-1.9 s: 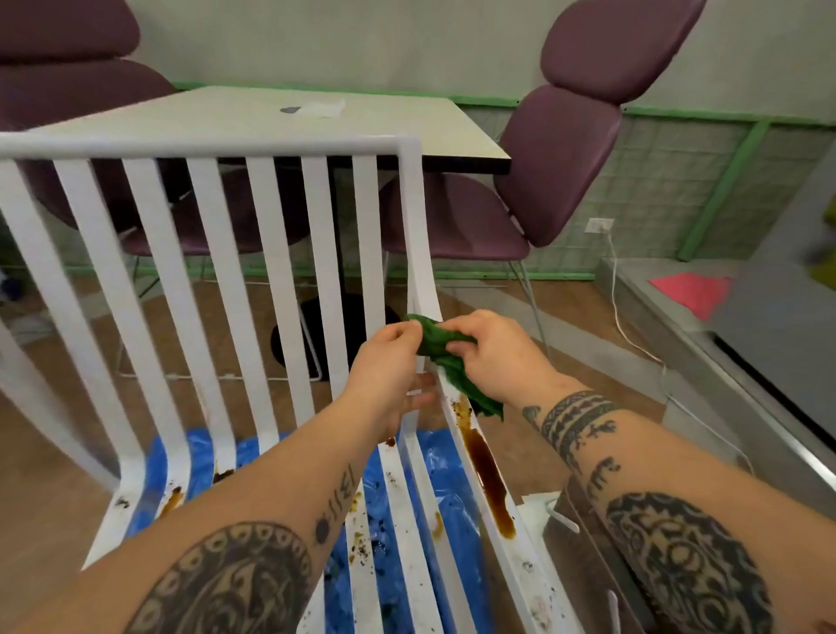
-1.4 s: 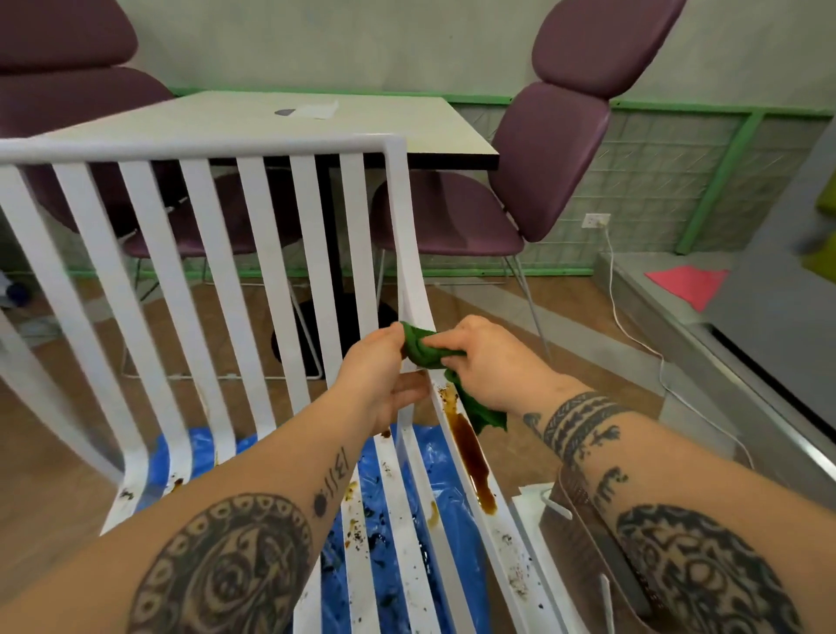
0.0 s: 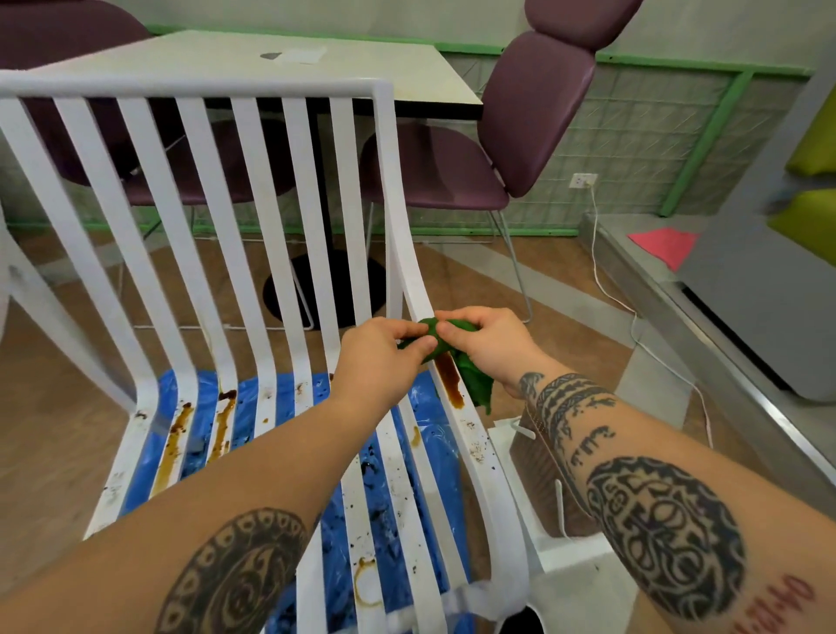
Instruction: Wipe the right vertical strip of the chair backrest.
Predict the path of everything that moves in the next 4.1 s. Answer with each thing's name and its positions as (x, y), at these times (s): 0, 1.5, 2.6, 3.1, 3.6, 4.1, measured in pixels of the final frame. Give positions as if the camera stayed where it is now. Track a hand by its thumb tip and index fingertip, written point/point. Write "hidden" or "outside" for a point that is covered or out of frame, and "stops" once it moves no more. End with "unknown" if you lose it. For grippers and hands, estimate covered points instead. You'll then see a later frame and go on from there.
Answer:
green cleaning cloth: (457, 350) (510, 451) (554, 615) (419, 628) outside (250, 586)
left hand: (431, 333)/(427, 320) (462, 410)/(461, 404) (505, 596)/(513, 590) (375, 482)/(384, 483) (221, 461)/(236, 431) unknown
right hand: (437, 324)/(433, 315) (467, 401)/(475, 408) (530, 578)/(520, 546) (389, 534)/(408, 496) (306, 500)/(404, 590) (145, 296)/(228, 369)

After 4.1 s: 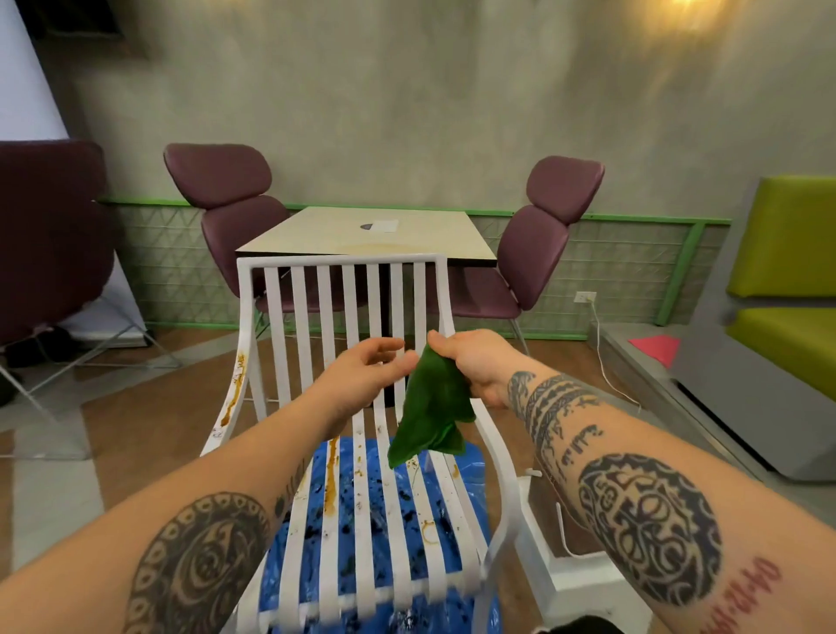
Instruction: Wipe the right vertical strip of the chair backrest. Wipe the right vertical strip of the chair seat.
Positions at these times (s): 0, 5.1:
left hand: (416, 350)/(402, 340) (426, 473)/(428, 456)

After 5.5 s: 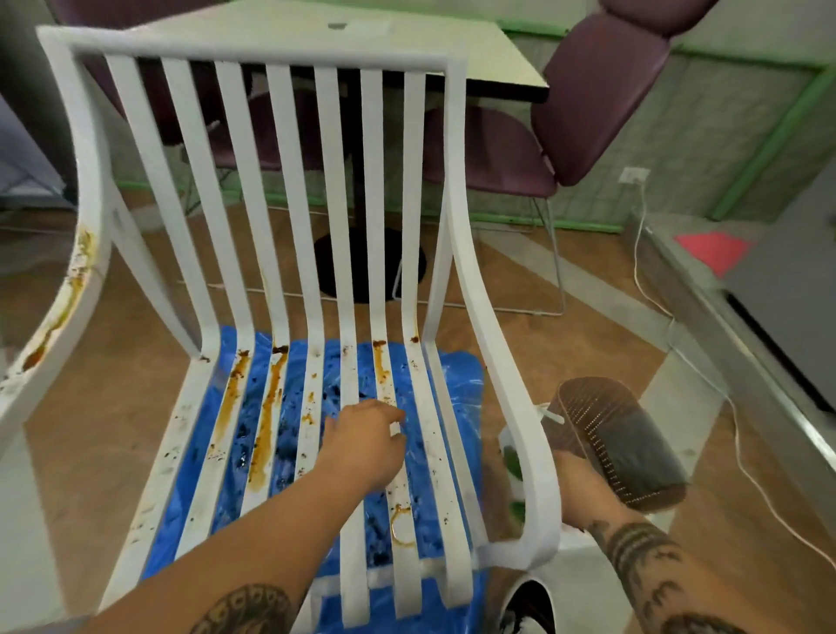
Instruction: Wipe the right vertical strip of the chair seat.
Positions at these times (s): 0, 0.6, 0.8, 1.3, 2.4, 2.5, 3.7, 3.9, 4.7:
green cleaning cloth: (513, 471) (426, 380) (375, 396) (317, 412) (337, 465) (335, 438) (418, 288) (410, 219) (413, 295)
left hand: (402, 432)/(404, 412) (404, 322)/(435, 322) (355, 322)/(378, 337) (234, 337)/(267, 324) (312, 411)/(314, 415) (310, 387)/(308, 390) (413, 286)/(416, 272) (405, 216)/(404, 201) (398, 296)/(415, 283)
right hand: (525, 478)/(518, 469) (440, 338)/(433, 317) (388, 344)/(392, 344) (371, 343)/(386, 324) (429, 345)/(423, 336) (465, 313)/(460, 301) (464, 314)/(486, 269) (461, 312)/(490, 265) unknown

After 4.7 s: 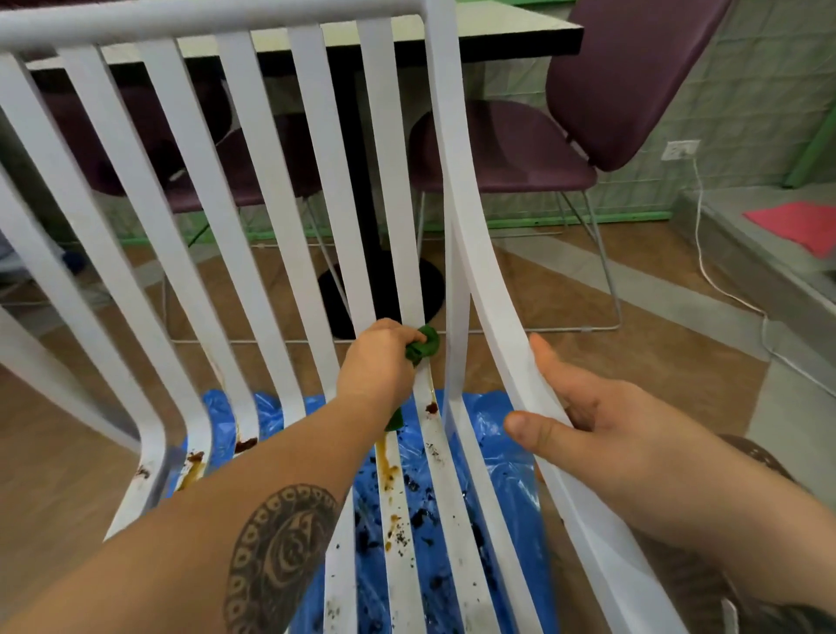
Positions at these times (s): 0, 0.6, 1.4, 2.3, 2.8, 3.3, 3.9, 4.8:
green cleaning cloth: (421, 349) (437, 391) (445, 382) (446, 427) (468, 468) (465, 392) (438, 459) (453, 531)
left hand: (398, 354)/(422, 331) (412, 398)/(437, 393) (434, 384)/(437, 378) (431, 422)/(436, 416) (463, 430)/(457, 420) (369, 398)/(382, 383) (351, 502)/(353, 456) (345, 565)/(334, 516)

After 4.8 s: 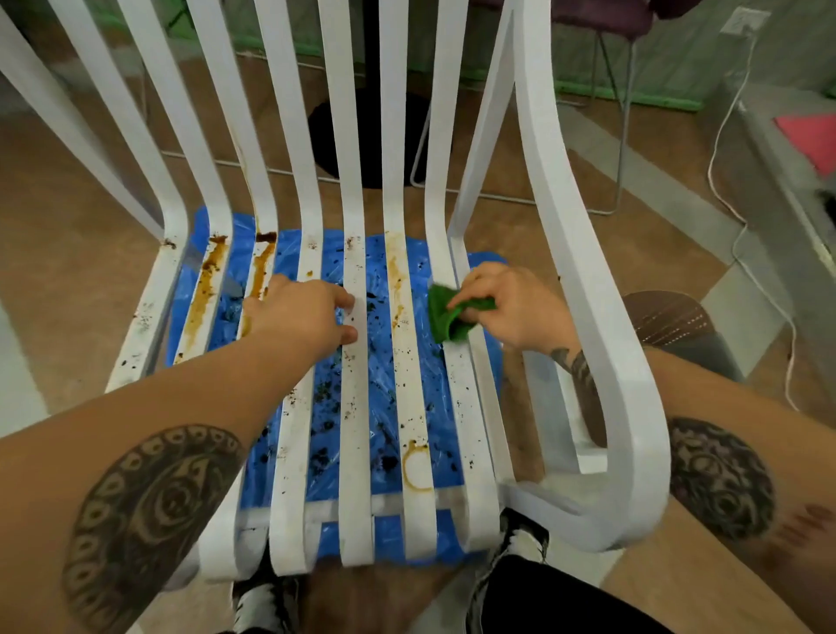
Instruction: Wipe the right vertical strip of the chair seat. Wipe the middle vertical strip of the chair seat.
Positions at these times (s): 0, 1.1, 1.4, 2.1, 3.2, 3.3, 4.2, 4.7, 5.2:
green cleaning cloth: (449, 315) (468, 376) (467, 423) (500, 454) (470, 340) (468, 326) (476, 370) (391, 382) (204, 593)
left hand: (359, 329)/(349, 297) (359, 329)/(348, 298) (360, 331)/(347, 302) (356, 329)/(349, 300) (474, 302)/(465, 305) (468, 295)/(455, 285) (475, 329)/(475, 314) (343, 383)/(407, 283) unknown
right hand: (461, 315)/(449, 302) (487, 367)/(462, 355) (480, 430)/(453, 414) (519, 447)/(482, 440) (553, 303)/(508, 305) (591, 280)/(540, 292) (597, 239)/(598, 226) (423, 316)/(427, 307) unknown

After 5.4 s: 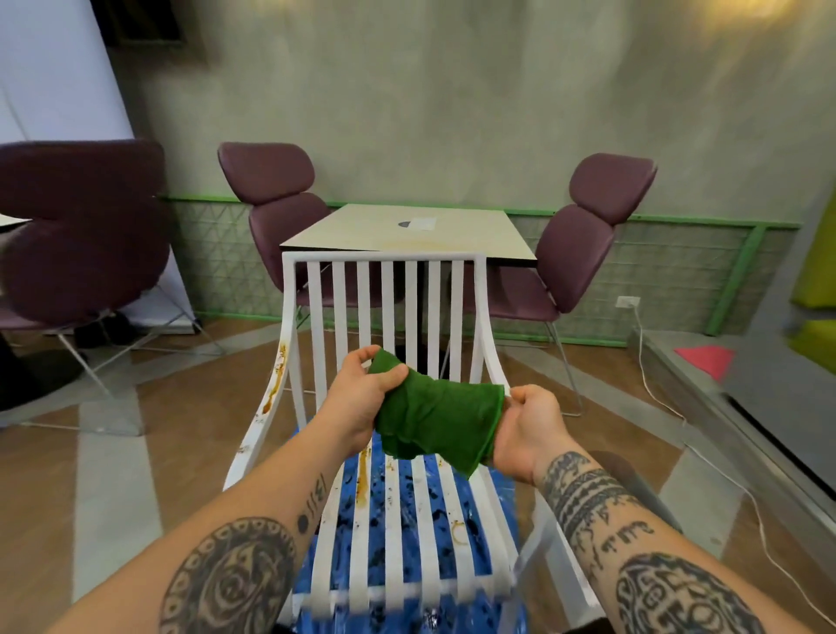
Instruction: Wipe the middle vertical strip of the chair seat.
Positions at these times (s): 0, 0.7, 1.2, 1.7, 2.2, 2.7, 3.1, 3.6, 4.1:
green cleaning cloth: (438, 416) (423, 384) (419, 425) (422, 413) (415, 476) (448, 454) (438, 404) (442, 409) (444, 428)
left hand: (406, 372)/(385, 353) (382, 351)/(391, 366) (397, 376)/(431, 403) (388, 368)/(424, 379) (409, 438)/(424, 450) (391, 433)/(396, 432) (392, 436)/(388, 423) (389, 448)/(389, 438) (387, 450)/(388, 441)
right hand: (514, 390)/(472, 398) (414, 338)/(415, 326) (424, 385)/(422, 373) (424, 367)/(425, 361) (413, 457)/(420, 435) (450, 440)/(461, 435) (443, 407)/(441, 389) (447, 404)/(437, 403) (442, 419)/(437, 415)

